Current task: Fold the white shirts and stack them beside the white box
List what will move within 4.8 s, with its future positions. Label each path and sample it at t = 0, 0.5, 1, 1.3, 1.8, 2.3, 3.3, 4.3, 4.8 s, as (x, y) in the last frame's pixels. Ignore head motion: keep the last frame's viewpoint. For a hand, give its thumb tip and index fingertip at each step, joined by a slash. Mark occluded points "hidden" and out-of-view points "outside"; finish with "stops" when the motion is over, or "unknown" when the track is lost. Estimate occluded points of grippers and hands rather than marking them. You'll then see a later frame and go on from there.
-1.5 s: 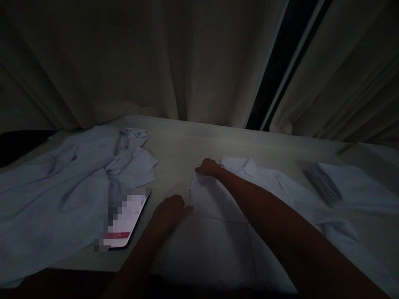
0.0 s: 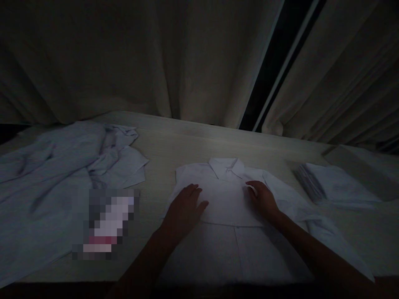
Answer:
white collared button-up shirt: (232, 223) (238, 219) (243, 219) (242, 217) (238, 216) (240, 215) (241, 217) stops
left hand: (205, 202)/(201, 191) (211, 198)/(207, 182) (206, 183)/(197, 174) (196, 178)/(190, 181) (184, 178)/(179, 182) (186, 179)/(179, 187) (215, 202)/(210, 184) (184, 198)/(178, 202) (179, 199)/(180, 200)
right hand: (251, 189)/(247, 184) (289, 202)/(287, 192) (291, 207)/(289, 202) (287, 197)/(283, 195) (281, 189)/(289, 183) (290, 190)/(290, 182) unknown

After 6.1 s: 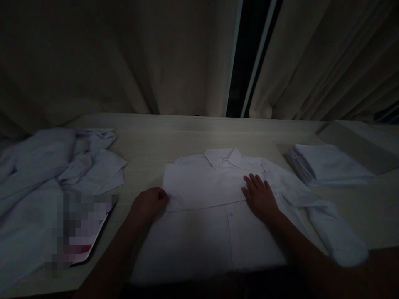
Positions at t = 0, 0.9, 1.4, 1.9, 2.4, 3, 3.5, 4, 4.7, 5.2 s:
left hand: (167, 197)/(165, 201) (168, 195)/(166, 202) (163, 197)/(161, 200) (157, 194)/(158, 201) (168, 196)/(162, 205) (166, 194)/(159, 201) (167, 182)/(164, 187) (166, 183)/(161, 186) (168, 168)/(161, 164) unknown

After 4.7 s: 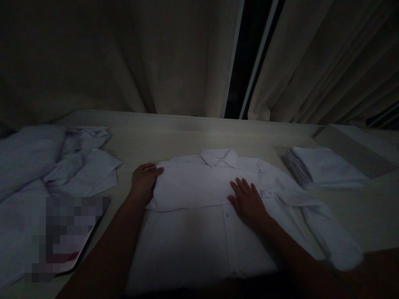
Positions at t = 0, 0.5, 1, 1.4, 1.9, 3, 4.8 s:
white collared button-up shirt: (219, 211) (220, 211) (220, 210) (219, 212) (224, 208) (230, 215) (225, 211)

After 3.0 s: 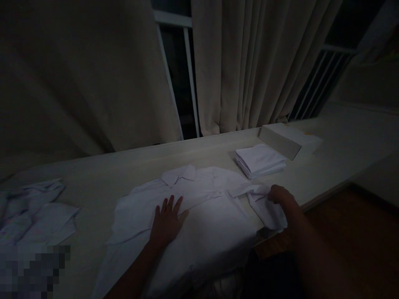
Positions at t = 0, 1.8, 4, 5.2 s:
white collared button-up shirt: (190, 223) (185, 221) (180, 227) (185, 224)
right hand: (270, 188)/(271, 189) (231, 194)/(229, 189) (215, 181)/(218, 173) (233, 191)/(230, 187)

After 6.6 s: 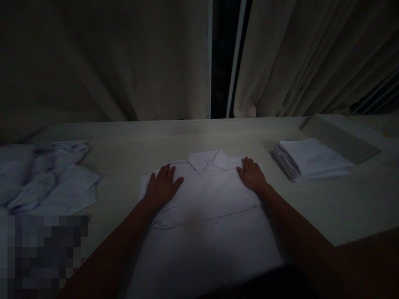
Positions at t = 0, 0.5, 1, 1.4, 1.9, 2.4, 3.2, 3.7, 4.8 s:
white collared button-up shirt: (208, 216) (205, 215) (208, 215) (208, 217) (208, 217) (207, 217) (206, 217) (208, 218) (207, 226)
left hand: (181, 179)/(174, 168) (189, 171)/(186, 164) (186, 161)/(185, 161) (181, 162)/(183, 159) (175, 160)/(174, 158) (174, 192)/(164, 174) (182, 209)/(182, 189) (159, 212)/(153, 194) (122, 217)/(124, 208)
right hand: (239, 169)/(243, 160) (223, 168)/(224, 159) (212, 156)/(209, 150) (189, 154)/(183, 156) (190, 146)/(187, 142) (232, 177)/(233, 164) (229, 194)/(229, 178) (271, 201)/(271, 186) (262, 204)/(262, 190)

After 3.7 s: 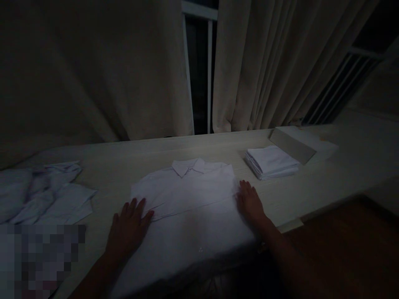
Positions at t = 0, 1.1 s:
left hand: (151, 215)/(145, 201) (121, 219)/(121, 214)

